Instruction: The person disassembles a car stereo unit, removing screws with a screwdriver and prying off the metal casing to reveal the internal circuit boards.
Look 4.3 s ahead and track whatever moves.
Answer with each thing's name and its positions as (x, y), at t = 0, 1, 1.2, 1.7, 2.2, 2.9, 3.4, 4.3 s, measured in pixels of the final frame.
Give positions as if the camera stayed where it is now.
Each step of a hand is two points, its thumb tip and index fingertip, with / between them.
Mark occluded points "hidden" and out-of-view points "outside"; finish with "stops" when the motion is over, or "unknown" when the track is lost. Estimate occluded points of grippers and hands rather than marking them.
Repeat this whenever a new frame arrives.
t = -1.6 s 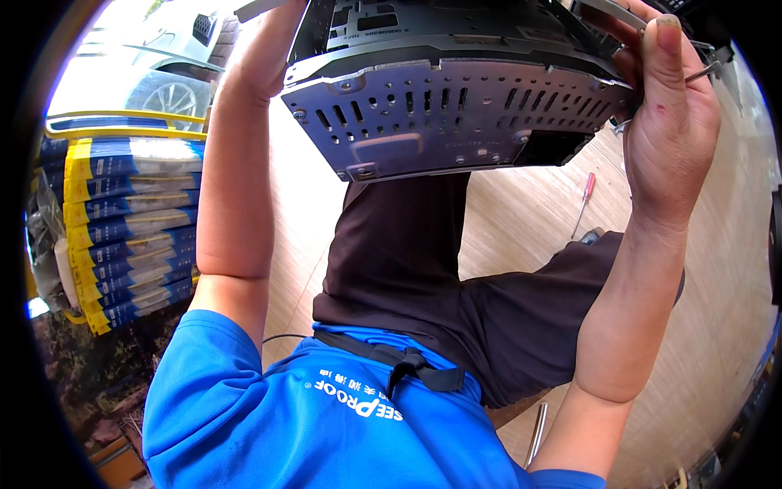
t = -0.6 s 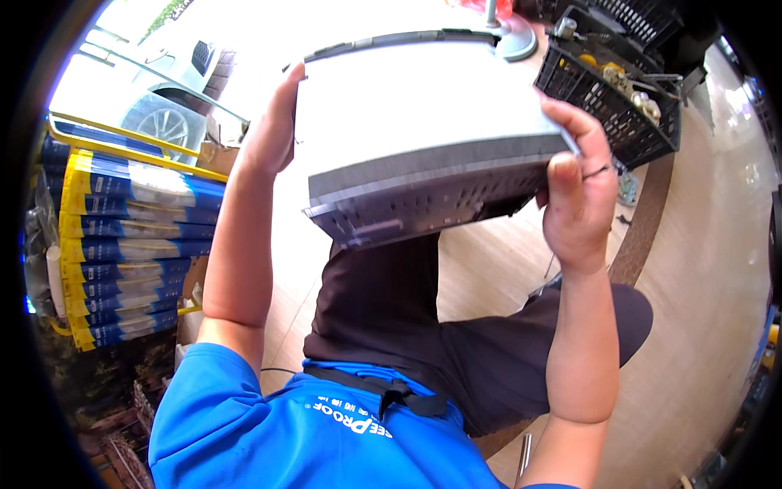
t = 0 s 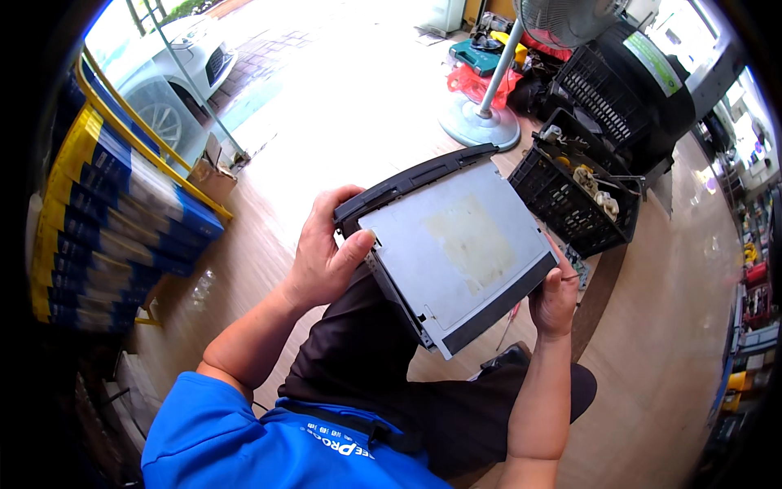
car stereo unit with black faceplate: (440, 244) (442, 243) (446, 243) (453, 246) (454, 242) (446, 244) (443, 244) (464, 243)
silver metal cover plate with black strip: (457, 254) (459, 248) (465, 247) (476, 242) (479, 240) (462, 248) (457, 247) (485, 237)
small thin metal hex key: (569, 278) (577, 271) (579, 271) (583, 268) (583, 265) (580, 276) (578, 277) (594, 272)
left hand: (371, 235)/(356, 194) (370, 229)/(363, 186) (364, 203)/(368, 182) (393, 236)/(388, 175) (398, 235)/(389, 171) (384, 226)/(377, 187) (373, 246)/(373, 180) (385, 193)/(400, 172)
right hand: (558, 272)/(538, 231) (564, 268)/(545, 223) (566, 262)/(548, 220) (577, 254)/(556, 217) (572, 253)/(552, 219) (559, 272)/(549, 225) (555, 275)/(545, 232) (581, 260)/(570, 218)

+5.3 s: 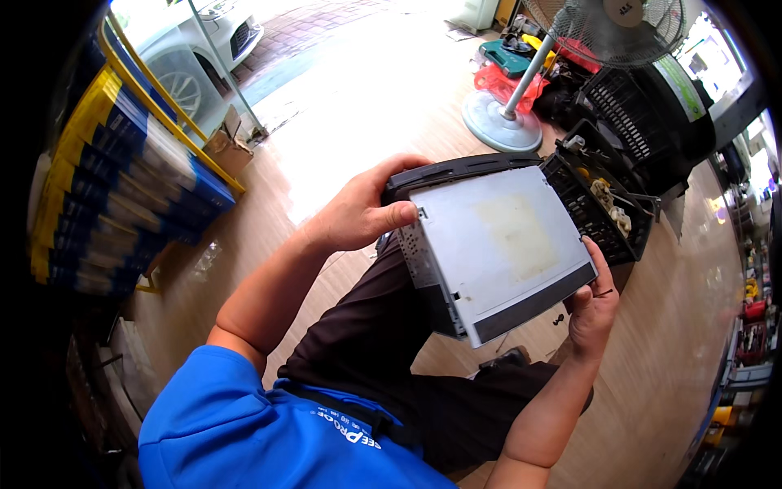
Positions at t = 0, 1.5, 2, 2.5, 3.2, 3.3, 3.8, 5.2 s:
car stereo unit with black faceplate: (486, 247) (484, 238) (489, 244) (489, 237) (483, 237) (483, 235) (476, 228) (479, 226)
silver metal cover plate with black strip: (501, 248) (496, 244) (502, 243) (505, 222) (501, 214) (504, 211) (550, 187) (514, 194)
small thin metal hex key: (602, 293) (598, 288) (599, 301) (597, 290) (592, 293) (597, 286) (625, 272) (609, 272)
left hand: (422, 219)/(430, 166) (408, 200)/(420, 168) (416, 203)/(435, 164) (418, 158)/(437, 146) (414, 138)/(429, 151) (417, 134)/(430, 149) (431, 118)/(442, 132) (428, 126)/(442, 137)
right hand: (587, 292)/(583, 242) (583, 286)/(576, 236) (585, 295)/(582, 246) (575, 283)/(576, 239) (561, 280)/(574, 244) (568, 274)/(577, 239) (609, 243)/(598, 226) (575, 261)/(577, 238)

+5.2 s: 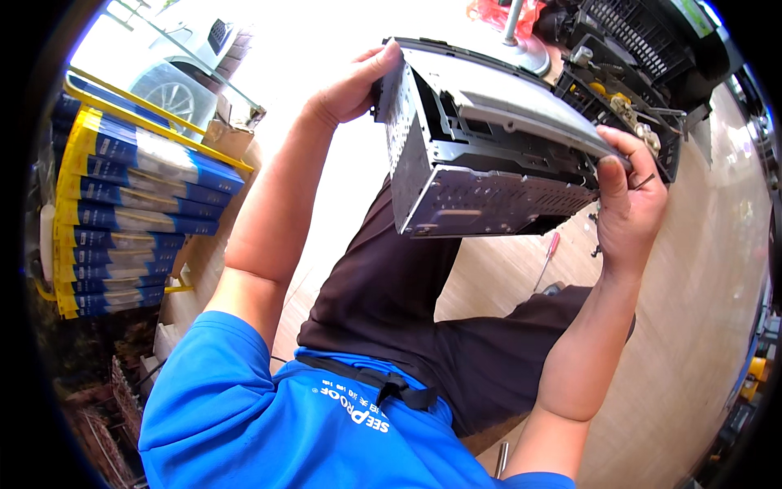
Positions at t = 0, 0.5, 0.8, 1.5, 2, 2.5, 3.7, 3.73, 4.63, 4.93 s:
car stereo unit with black faceplate: (483, 149) (484, 143) (486, 143) (482, 147) (475, 170) (472, 179) (464, 165) (462, 165) (444, 157) (432, 151)
silver metal cover plate with black strip: (507, 98) (498, 119) (499, 120) (498, 136) (496, 178) (483, 189) (468, 177) (466, 176) (445, 167) (432, 159)
small thin metal hex key: (643, 182) (624, 200) (621, 203) (627, 197) (617, 225) (613, 239) (591, 236) (590, 237) (571, 230) (564, 228)
left hand: (396, 49)/(423, 62) (400, 62)/(422, 73) (397, 64)/(421, 73) (392, 82)/(418, 87) (395, 133)/(428, 84) (374, 145)/(420, 90) (354, 111)/(395, 80) (354, 110)/(395, 80) (320, 105)/(360, 80) (305, 99)/(347, 83)
right hand: (596, 168)/(597, 146) (579, 190)/(593, 152) (568, 198)/(583, 153) (585, 207)/(582, 154) (557, 249)/(577, 168) (549, 260)/(577, 176) (530, 259)/(561, 168) (529, 259)/(562, 167) (509, 261)/(544, 161) (515, 234)/(529, 157)

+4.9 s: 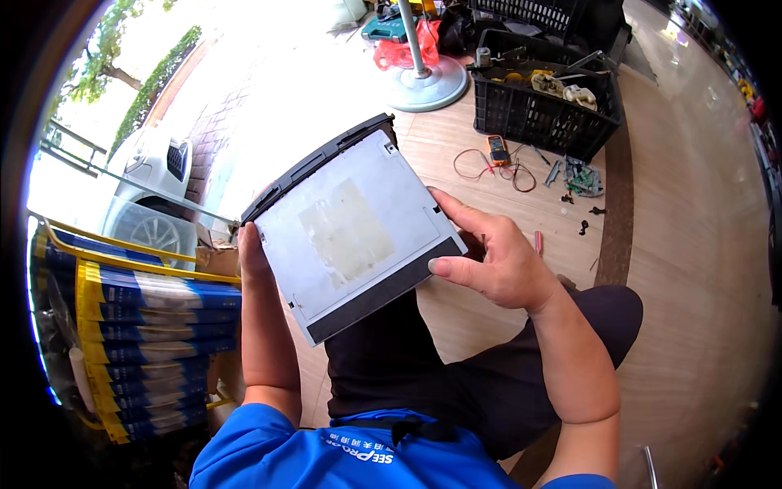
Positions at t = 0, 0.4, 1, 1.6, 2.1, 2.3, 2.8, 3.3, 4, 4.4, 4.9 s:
car stereo unit with black faceplate: (354, 227) (348, 219) (361, 212) (342, 223) (336, 230) (332, 232) (334, 231) (323, 245) (358, 253) (365, 258) (373, 261)
silver metal cover plate with black strip: (357, 235) (338, 209) (342, 195) (335, 231) (313, 244) (311, 246) (316, 245) (307, 261) (352, 266) (367, 271) (377, 271)
small thin metal hex key: (484, 243) (475, 209) hidden hidden (396, 336) (395, 341) (387, 346) hidden hidden hidden hidden
left hand: (247, 223)/(278, 193) (246, 197)/(286, 178) (249, 183)/(307, 168) (243, 212)/(301, 182) (236, 206)/(292, 180) (233, 208)/(277, 182) (231, 204)/(277, 176) (229, 212)/(268, 186) (257, 200)/(291, 184) (267, 210)/(302, 185) (270, 212)/(310, 179)
right hand: (432, 274)/(430, 195) (437, 218)/(415, 184) (428, 226)/(421, 158) (396, 297)/(421, 200) (366, 335)/(399, 242) (365, 339)/(398, 245) (361, 337)/(387, 248) (373, 308)/(403, 236) (423, 210)/(421, 221) (439, 187)/(420, 226) (446, 179)/(434, 225)

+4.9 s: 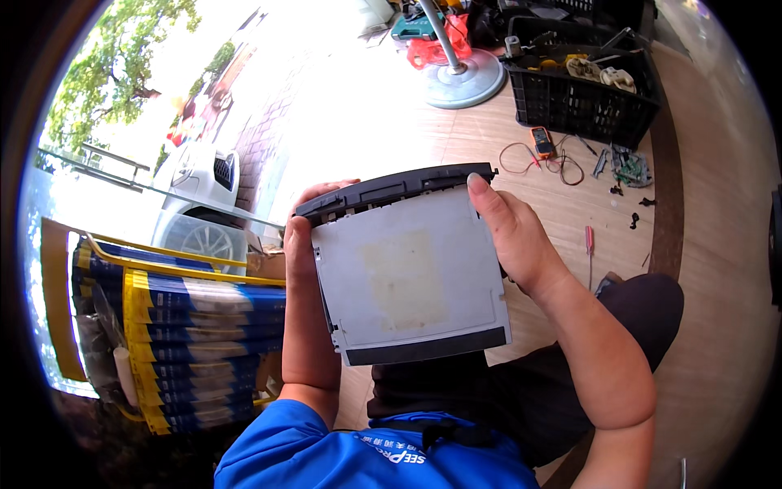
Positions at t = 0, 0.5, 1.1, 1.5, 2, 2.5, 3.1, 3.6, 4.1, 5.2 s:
car stereo unit with black faceplate: (406, 267) (415, 264) (421, 262) (430, 262) (444, 240) (421, 246) (428, 244) (427, 248) (429, 253) (453, 222)
silver metal cover plate with black strip: (409, 276) (420, 273) (425, 271) (433, 272) (451, 249) (428, 254) (436, 253) (431, 259) (433, 263) (477, 227)
left hand: (299, 223)/(341, 187) (312, 252)/(345, 187) (316, 263)/(343, 179) (327, 252)/(353, 179) (395, 403)/(344, 293) (418, 380)/(379, 303) (426, 356)/(370, 300) (415, 351)/(365, 302) (410, 358)/(368, 304) (442, 334)/(378, 263)
right hand: (476, 178)/(471, 227) (493, 171)/(474, 208) (492, 186)/(472, 211) (506, 184)/(475, 202) (510, 172)/(477, 192) (502, 171)/(466, 189) (508, 173)/(473, 187) (511, 169)/(477, 190) (514, 169)/(482, 188) (543, 150)/(501, 162)

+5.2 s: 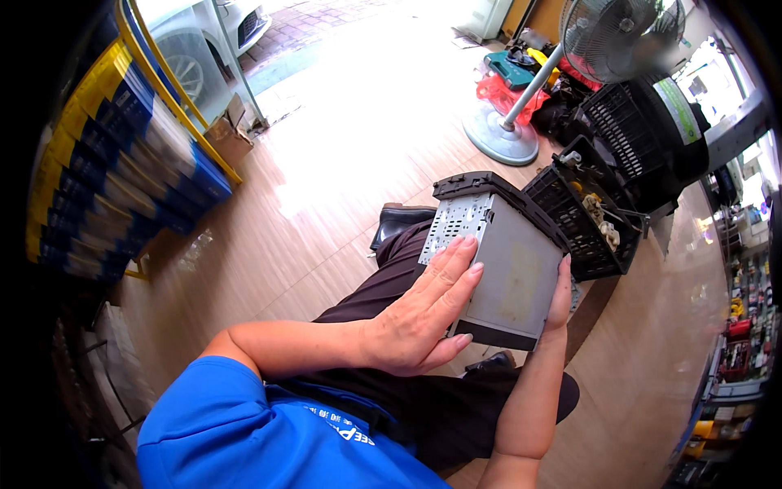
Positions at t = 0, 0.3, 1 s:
left hand: (464, 338)/(483, 265) (470, 301)/(453, 219) (485, 243)/(442, 180)

